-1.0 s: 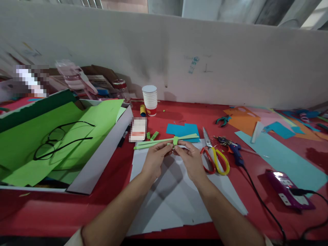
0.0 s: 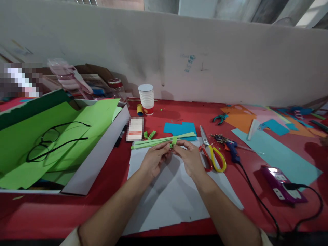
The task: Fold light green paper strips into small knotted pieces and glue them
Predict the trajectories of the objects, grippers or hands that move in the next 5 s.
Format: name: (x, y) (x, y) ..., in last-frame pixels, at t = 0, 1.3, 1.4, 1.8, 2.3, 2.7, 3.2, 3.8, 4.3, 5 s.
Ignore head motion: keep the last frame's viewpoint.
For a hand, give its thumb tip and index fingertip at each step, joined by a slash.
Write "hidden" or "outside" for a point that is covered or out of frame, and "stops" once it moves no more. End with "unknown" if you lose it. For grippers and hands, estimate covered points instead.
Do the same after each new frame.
light green folded paper knot: (174, 141) (170, 140) (168, 139) (170, 142) (167, 141) (169, 141) (163, 139) (162, 138) (158, 135) (159, 135)
scissors with red and yellow handles: (209, 150) (209, 150) (209, 150) (209, 150) (209, 150) (209, 150) (209, 150) (209, 149) (183, 171) (182, 170)
left hand: (173, 145)/(172, 143) (172, 145)/(172, 142) (171, 145)/(170, 141) (171, 146)/(170, 142) (171, 146)/(168, 140) (172, 147)/(168, 141) (167, 143)/(163, 137) (164, 141)/(160, 138) stops
right hand: (173, 145)/(174, 144) (173, 147)/(171, 142) (170, 149)/(169, 141) (169, 150)/(167, 146) (168, 149)/(167, 143) (172, 146)/(168, 142) (182, 143)/(177, 140) (211, 156)/(213, 150) (188, 181)/(190, 163) (187, 178)/(188, 161)

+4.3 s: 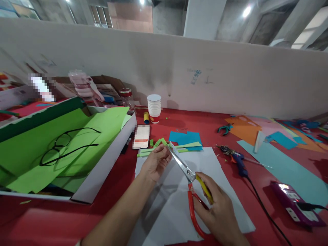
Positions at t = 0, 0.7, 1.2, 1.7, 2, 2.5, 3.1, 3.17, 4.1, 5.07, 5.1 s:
light green folded paper knot: (166, 144) (167, 144) (169, 146) (171, 149) (173, 151) (172, 150) (169, 146) (170, 146) (170, 145) (166, 144) (166, 144)
scissors with red and yellow handles: (193, 183) (194, 183) (200, 182) (211, 169) stops
blue hot glue gun: (236, 156) (236, 156) (236, 156) (236, 156) (235, 156) (236, 146) (204, 150) (205, 151) (201, 153) (221, 147) (222, 147)
right hand: (196, 194)/(198, 174) (195, 191)/(195, 172) (200, 188)/(202, 172) (210, 168)/(210, 166) (232, 159)/(241, 159) (226, 157)/(229, 157) (200, 158)/(194, 159) (201, 158)/(194, 160) (198, 160)/(193, 164) (216, 152)/(217, 160) (219, 152)/(219, 160)

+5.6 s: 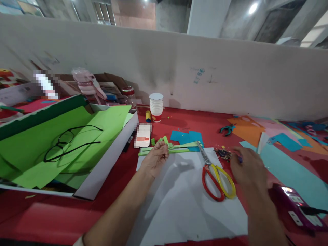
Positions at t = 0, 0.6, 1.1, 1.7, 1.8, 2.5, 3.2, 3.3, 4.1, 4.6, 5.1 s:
light green folded paper knot: (168, 143) (175, 152) (177, 154) (177, 153) (178, 153) (177, 155) (178, 150) (179, 150) (179, 148) (180, 151) (183, 154)
left hand: (169, 147)/(163, 145) (175, 153)/(173, 149) (177, 155)/(175, 150) (176, 153)/(174, 150) (177, 154)/(174, 150) (177, 154)/(173, 153) (179, 154)/(175, 154) (179, 154)/(175, 154) (180, 152)/(176, 151) (180, 153)/(177, 152) (182, 154)/(180, 151)
right hand: (230, 154)/(226, 152) (176, 158)/(176, 150) (177, 159)/(175, 153) (176, 157)/(176, 151) (177, 157)/(176, 151) (176, 158)/(176, 154) (179, 154)/(177, 150) (179, 154)/(177, 150) (182, 151)/(182, 147) (184, 153)/(185, 150) (182, 156)/(185, 152)

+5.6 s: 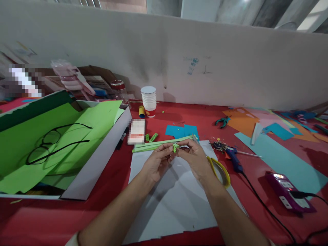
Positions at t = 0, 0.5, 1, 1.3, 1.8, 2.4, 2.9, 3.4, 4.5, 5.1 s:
light green folded paper knot: (175, 148) (175, 145) (175, 145) (175, 146) (173, 146) (172, 147) (174, 145) (173, 145) (166, 143) (166, 142)
blue hot glue gun: (230, 151) (230, 151) (230, 151) (230, 151) (230, 151) (230, 151) (230, 151) (230, 151) (231, 150) (207, 162)
left hand: (175, 148)/(173, 146) (173, 146)/(171, 143) (175, 149)/(173, 139) (176, 152)/(177, 141) (174, 150)/(173, 142) (173, 151)/(173, 145) (175, 150)/(175, 141) (173, 147)/(173, 140) (165, 143)/(164, 137) (165, 141)/(165, 138)
right hand: (176, 150)/(178, 146) (175, 149)/(176, 144) (177, 149)/(177, 143) (176, 151)/(175, 145) (177, 151)/(177, 146) (176, 151)/(174, 151) (178, 149)/(177, 148) (176, 152)/(177, 148) (231, 159)/(231, 159) (203, 172)/(193, 168)

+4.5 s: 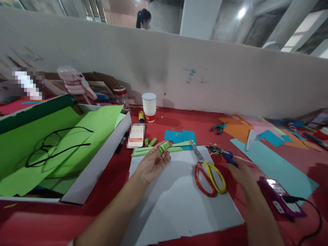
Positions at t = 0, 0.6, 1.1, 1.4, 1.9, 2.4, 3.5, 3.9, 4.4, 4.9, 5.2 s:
light green folded paper knot: (165, 147) (165, 147) (166, 147) (166, 147) (166, 147) (165, 145) (173, 150) (176, 152) (179, 154) stops
blue hot glue gun: (226, 155) (204, 166) (191, 171) (188, 173) (188, 175) (217, 154) (226, 156) stops
left hand: (164, 147)/(163, 142) (164, 146)/(164, 143) (165, 147)/(165, 143) (166, 147)/(165, 143) (165, 147)/(166, 142) (163, 145)/(164, 142) (172, 151)/(172, 145) (175, 154)/(175, 149) (178, 160)/(178, 150) (178, 158)/(178, 150) (176, 157)/(176, 150)
right hand: (226, 164)/(227, 164) (200, 175)/(191, 172) (186, 185)/(183, 168) (184, 187)/(185, 166) (184, 187)/(189, 165) (212, 158)/(211, 161) (175, 156)/(175, 148) (178, 157)/(176, 149) (180, 159)/(179, 152) stops

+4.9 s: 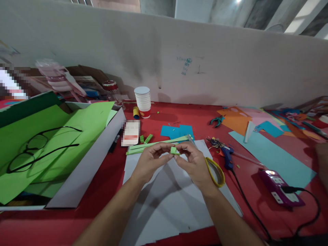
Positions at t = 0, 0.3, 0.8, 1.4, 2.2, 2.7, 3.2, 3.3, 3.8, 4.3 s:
light green folded paper knot: (175, 151) (174, 150) (174, 150) (165, 145) (159, 140) (161, 140) (162, 140) (162, 140) (162, 145) (163, 150)
scissors with red and yellow handles: (206, 161) (206, 161) (206, 161) (201, 162) (199, 171) (184, 175) (184, 174) (183, 175) (206, 162) (210, 164)
left hand: (174, 155)/(174, 147) (172, 154)/(171, 146) (173, 156)/(174, 146) (162, 145)/(162, 141) (156, 142)/(156, 141) (159, 142)/(158, 143) (160, 142)/(160, 143) (160, 142)/(160, 143) (159, 147)/(161, 142) (161, 151)/(164, 139)
right hand: (175, 156)/(175, 149) (175, 155)/(174, 147) (176, 155)/(175, 149) (198, 166)/(198, 157) (195, 184)/(197, 161) (187, 185)/(185, 165) (187, 184)/(184, 164) (186, 185)/(183, 165) (206, 167)/(208, 159) (159, 159)/(157, 146)

